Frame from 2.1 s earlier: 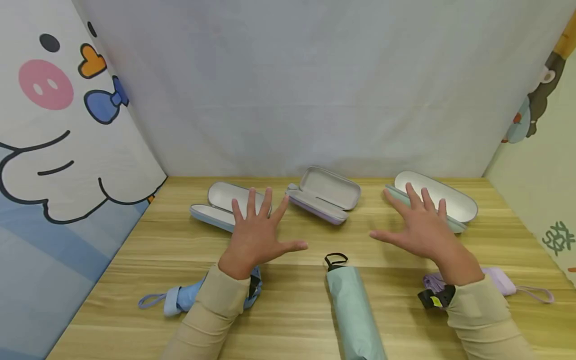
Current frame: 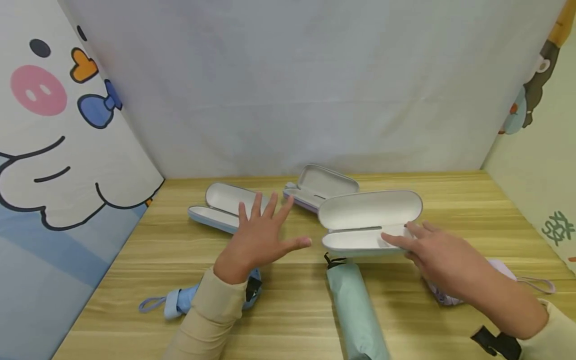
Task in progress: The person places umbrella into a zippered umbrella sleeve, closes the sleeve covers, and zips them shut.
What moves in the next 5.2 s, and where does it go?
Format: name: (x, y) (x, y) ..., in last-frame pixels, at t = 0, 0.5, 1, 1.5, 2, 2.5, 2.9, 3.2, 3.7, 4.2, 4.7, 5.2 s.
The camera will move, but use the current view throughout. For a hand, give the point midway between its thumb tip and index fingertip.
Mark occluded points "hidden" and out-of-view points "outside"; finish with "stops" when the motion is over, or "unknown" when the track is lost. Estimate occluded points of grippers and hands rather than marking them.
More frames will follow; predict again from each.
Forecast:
mint green zippered umbrella case: (371, 226) (330, 272) (321, 287) (303, 266) (294, 263) (302, 270) (319, 279) (327, 282) (331, 285) stops
mint green folded umbrella: (356, 313) (356, 313) (356, 313) (356, 313) (358, 313) (390, 307) (395, 291) (389, 296) (364, 293) (351, 292) stops
left hand: (296, 216) (306, 230) (311, 245) (282, 225) (269, 221) (281, 229) (295, 235) (302, 236) (311, 237) stops
right hand: (384, 243) (360, 275) (354, 280) (355, 248) (329, 272) (352, 268) (355, 243) (347, 249) (331, 254) (320, 248) (325, 247) (327, 249)

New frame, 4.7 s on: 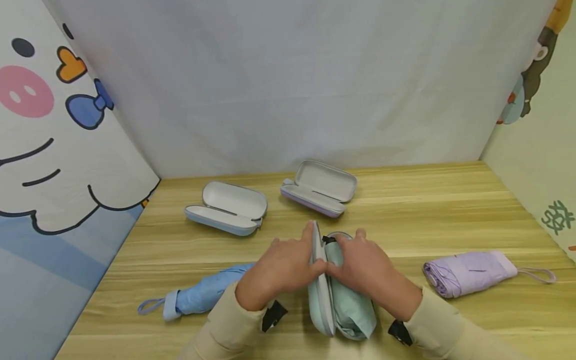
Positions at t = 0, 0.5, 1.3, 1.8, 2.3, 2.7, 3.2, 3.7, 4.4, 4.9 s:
left hand: (313, 237) (311, 235) (314, 239) (312, 238) (312, 235) (309, 234) (311, 234) (313, 233) (333, 237) (342, 244)
right hand: (324, 244) (326, 246) (330, 278) (317, 241) (321, 235) (329, 231) (332, 228) (339, 231) (340, 232) (345, 231)

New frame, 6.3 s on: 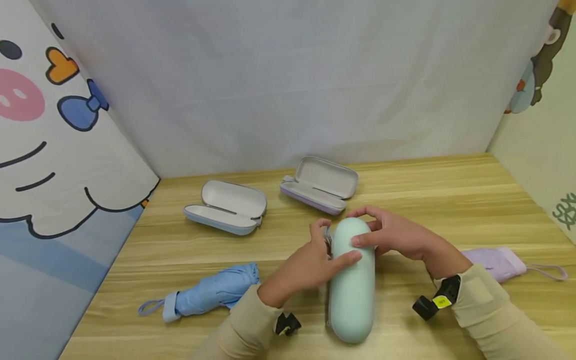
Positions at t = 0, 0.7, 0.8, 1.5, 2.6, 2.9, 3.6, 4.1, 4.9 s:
mint green zippered umbrella case: (352, 280) (354, 263) (351, 257) (299, 200) (300, 201) (308, 207) (344, 249) (336, 232) (342, 229)
left hand: (336, 232) (347, 249) (344, 241) (292, 195) (287, 194) (296, 198) (336, 225) (326, 214) (326, 212)
right hand: (344, 227) (342, 209) (343, 205) (330, 236) (348, 214) (351, 212) (350, 208) (360, 202) (351, 205)

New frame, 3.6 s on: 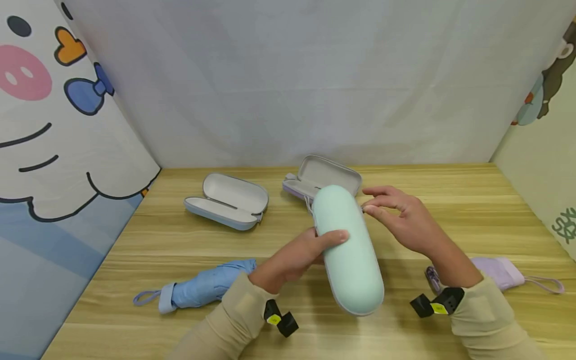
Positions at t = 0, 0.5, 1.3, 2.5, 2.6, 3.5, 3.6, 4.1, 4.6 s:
mint green zippered umbrella case: (347, 250) (341, 233) (348, 230) (352, 222) (354, 223) (364, 244) (363, 247) (358, 260) (380, 229)
left hand: (341, 226) (331, 214) (331, 212) (340, 224) (341, 225) (348, 242) (346, 243) (343, 253) (327, 234)
right hand: (356, 210) (366, 204) (357, 207) (369, 202) (372, 200) (367, 208) (355, 220) (348, 260) (386, 231)

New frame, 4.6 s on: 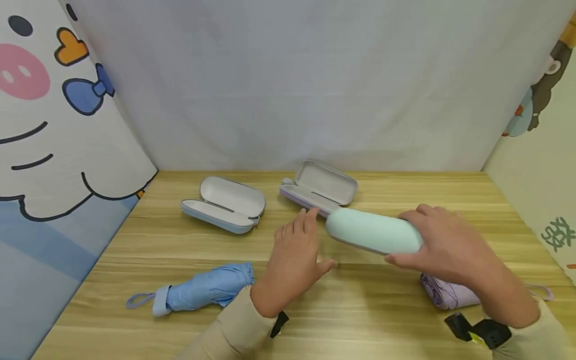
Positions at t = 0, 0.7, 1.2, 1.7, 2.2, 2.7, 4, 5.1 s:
mint green zippered umbrella case: (376, 233) (429, 199) (433, 202) stops
lavender zippered umbrella case: (320, 190) (320, 190) (320, 190) (320, 190) (320, 190) (318, 192) (345, 256) (342, 296)
left hand: (324, 238) (316, 273) (312, 277) (312, 277) (320, 266) (323, 261) (319, 238) (315, 252)
right hand: (381, 236) (430, 200) (434, 206) (419, 196) (367, 180) (347, 182) (359, 215) (369, 241)

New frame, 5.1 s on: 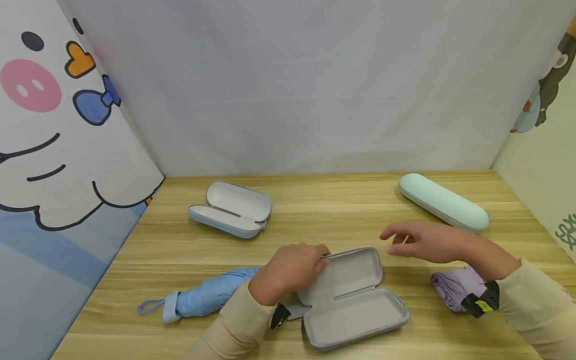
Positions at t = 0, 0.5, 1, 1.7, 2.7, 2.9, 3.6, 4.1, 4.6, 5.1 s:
lavender zippered umbrella case: (351, 298) (350, 299) (352, 301) (354, 303) (353, 302) (356, 302) (360, 302) (367, 317) (368, 322) (368, 324)
lavender folded umbrella: (468, 288) (470, 288) (467, 278) (417, 224) (356, 296) (355, 306) (360, 326) (369, 334) hidden hidden
left hand: (322, 255) (322, 256) (323, 258) (324, 259) (331, 253) (334, 251) (337, 252) (349, 286) (349, 301) (349, 291)
right hand: (376, 242) (442, 278) (441, 273) (403, 212) (336, 288) (332, 300) (334, 319) (368, 260) (368, 295) (369, 307)

